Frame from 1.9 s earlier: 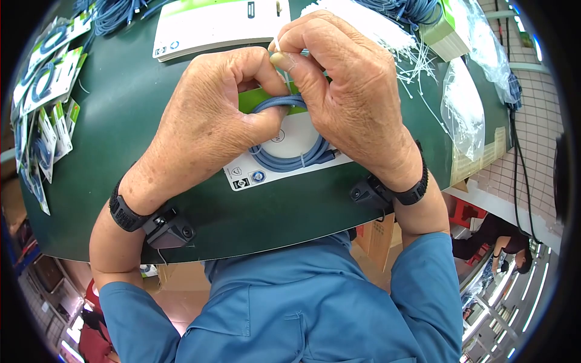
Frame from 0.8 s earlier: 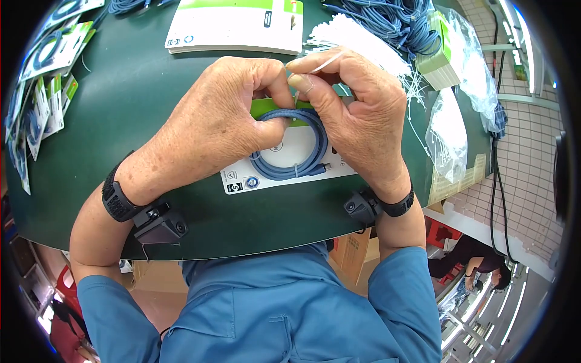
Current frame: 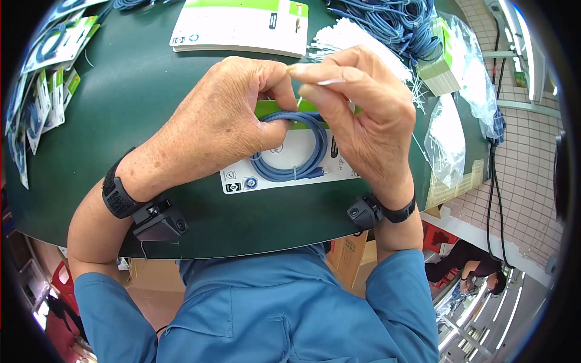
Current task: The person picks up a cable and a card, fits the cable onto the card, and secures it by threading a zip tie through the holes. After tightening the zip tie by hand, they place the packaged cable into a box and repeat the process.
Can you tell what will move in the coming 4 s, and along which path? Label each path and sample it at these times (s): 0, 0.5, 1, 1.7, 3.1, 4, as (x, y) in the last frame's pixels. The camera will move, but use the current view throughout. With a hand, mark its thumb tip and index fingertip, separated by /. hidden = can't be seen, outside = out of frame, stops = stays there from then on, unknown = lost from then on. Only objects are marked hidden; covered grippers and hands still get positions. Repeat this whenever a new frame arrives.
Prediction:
green and white card with coiled blue cable: (290, 148) (287, 145) (281, 133) (280, 137) (273, 141) (313, 134)
white zip tie: (313, 85) (313, 104) (310, 107) (308, 105) (281, 103) (300, 108)
left hand: (276, 122)/(278, 108) (273, 118)/(288, 104) (268, 108)/(289, 94) (269, 111)/(289, 97) (263, 104)/(283, 87) (264, 109)/(294, 93)
right hand: (311, 86)/(305, 69) (324, 143)/(304, 122) (316, 134)/(312, 129) (309, 138)/(304, 135) (302, 123)/(291, 115) (335, 122)/(312, 77)

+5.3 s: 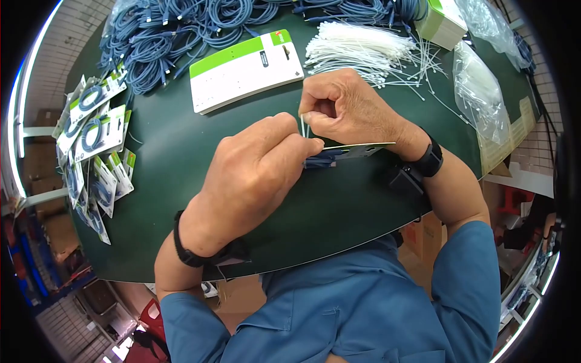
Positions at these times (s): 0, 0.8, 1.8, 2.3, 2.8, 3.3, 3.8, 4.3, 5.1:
green and white card with coiled blue cable: (329, 154) (276, 71) (271, 102) (277, 106) (281, 91) (289, 61) (291, 114) (267, 108) (262, 97)
white zip tie: (303, 129) (234, 89) hidden hidden hidden (254, 76) (295, 93) (298, 98) (303, 107)
left hand: (296, 163)/(316, 142) (243, 89)/(243, 71) (285, 114)/(281, 96) (287, 114)/(287, 100) (274, 109)/(288, 98) (270, 108)/(256, 73) (262, 139)/(248, 83) (253, 111)/(206, 57) (252, 103)/(244, 77)
right hand: (312, 118)/(319, 115) (323, 70)/(305, 65) (293, 128)/(282, 103) (291, 127)/(279, 107) (287, 120)/(276, 102) (307, 77)/(298, 65) (365, 44)/outside (302, 116)/(305, 82) (332, 84)/(342, 30)

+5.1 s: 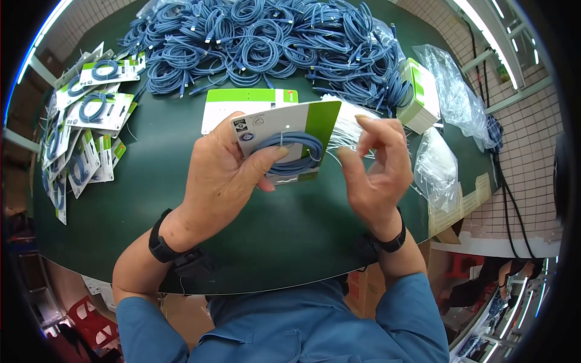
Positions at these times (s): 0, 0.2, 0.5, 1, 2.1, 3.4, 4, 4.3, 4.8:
green and white card with coiled blue cable: (289, 145) (294, 141) (295, 142) (294, 139) (292, 143) (262, 129) (268, 120) (266, 127) (275, 133)
white zip tie: (314, 161) hidden hidden hidden hidden (286, 128) (301, 126) (294, 113) (282, 92)
white zip tie: hidden hidden hidden hidden hidden hidden hidden (348, 132) (342, 144)
left hand: (282, 147)/(278, 126) (286, 153)/(278, 138) (288, 154)/(278, 145) (282, 152)/(268, 148) (281, 155)/(270, 149) (243, 107)/(246, 98) (246, 109)/(255, 96) (254, 138)/(256, 113) (284, 161)/(274, 130)
right hand: (335, 150)/(353, 117) (322, 168)/(327, 135) (313, 171)/(315, 137) (308, 172)/(307, 135) (283, 182)/(285, 140) (336, 150)/(342, 149) (346, 141)/(347, 135) (352, 129)/(353, 130) (340, 133)/(338, 123)

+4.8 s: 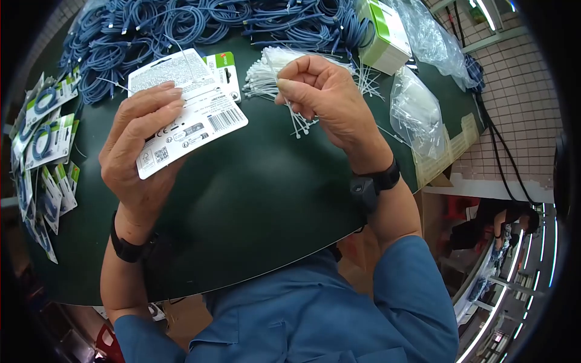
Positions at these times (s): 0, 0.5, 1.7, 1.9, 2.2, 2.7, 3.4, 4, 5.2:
green and white card with coiled blue cable: (186, 111) (189, 111) (185, 119) (189, 122) (188, 122) (187, 121) (195, 132) (199, 152) (206, 171)
white zip tie: (182, 59) (198, 65) (205, 81) (209, 83) (210, 82) (212, 82) (223, 92) (171, 104) hidden
white zip tie: (287, 100) (283, 99) (287, 161) (271, 161) (264, 161) (258, 160) (252, 167) (252, 157) (202, 156)
left hand: (207, 140)/(182, 107) (209, 138)/(194, 112) (210, 150)/(184, 140) (214, 152)/(189, 140) (214, 154)/(189, 144) (216, 156)/(190, 147) (224, 164)/(202, 154) (217, 178)/(207, 171) (177, 116)/(198, 107)
right hand: (281, 87)/(278, 76) (281, 90)/(282, 79) (252, 165)/(261, 151) (250, 164)/(256, 154) (249, 165)/(252, 152) (246, 169)/(245, 154) (242, 164)/(235, 162) (245, 170)/(240, 162) (228, 159)/(198, 166)

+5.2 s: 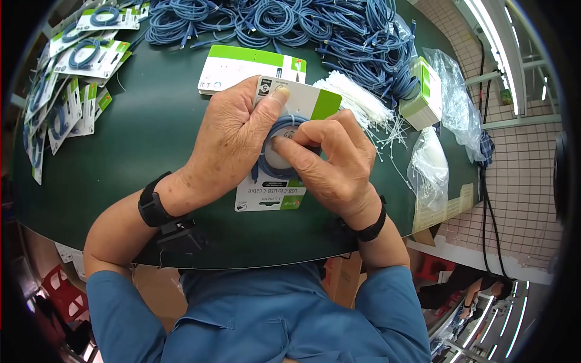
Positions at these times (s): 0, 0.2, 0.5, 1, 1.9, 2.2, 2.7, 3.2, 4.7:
green and white card with coiled blue cable: (283, 150) (286, 151) (305, 146) (295, 125) (299, 139) (304, 153) (299, 154) stops
white zip tie: hidden hidden hidden (322, 137) (324, 158) (324, 164) (323, 164) hidden hidden
white zip tie: (281, 136) (290, 140) (315, 132) (295, 147) (292, 171) (331, 128) (320, 126) (320, 133) (317, 141)
left hand: (285, 93)/(296, 95) (293, 113)/(299, 102) (304, 136)/(311, 106) (287, 102)/(295, 82) (294, 116)/(298, 91) (299, 129)/(304, 105) (298, 131)/(304, 108) (296, 130)/(302, 106) (300, 136)/(304, 111)
right hand: (297, 149)/(282, 142) (302, 141)/(297, 138) (313, 135)/(327, 133) (293, 179)/(304, 177) (294, 168)/(300, 157) (320, 137)/(334, 126) (322, 133)/(323, 120) (316, 152)/(320, 145) (323, 131)/(325, 126)

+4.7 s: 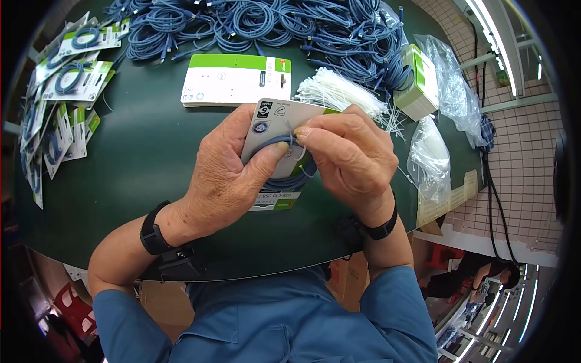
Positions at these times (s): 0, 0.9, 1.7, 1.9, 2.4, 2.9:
green and white card with coiled blue cable: (283, 160) (295, 171) (301, 181) (302, 182) (290, 184) (253, 165)
white zip tie: hidden (314, 189) (320, 197) (320, 199) (301, 206) hidden
white zip tie: (300, 149) (309, 161) (307, 172) (304, 166) hidden hidden
left hand: (282, 145)/(285, 117) (292, 158)/(295, 127) (299, 171)/(299, 140) (296, 170)/(300, 139) (301, 173)/(286, 156) (262, 122)/(243, 103)
right hand: (307, 137)/(306, 133) (339, 107)/(334, 100) (318, 136)/(313, 139) (316, 119)/(312, 126) (303, 123)/(310, 128) (374, 83)/(366, 76)

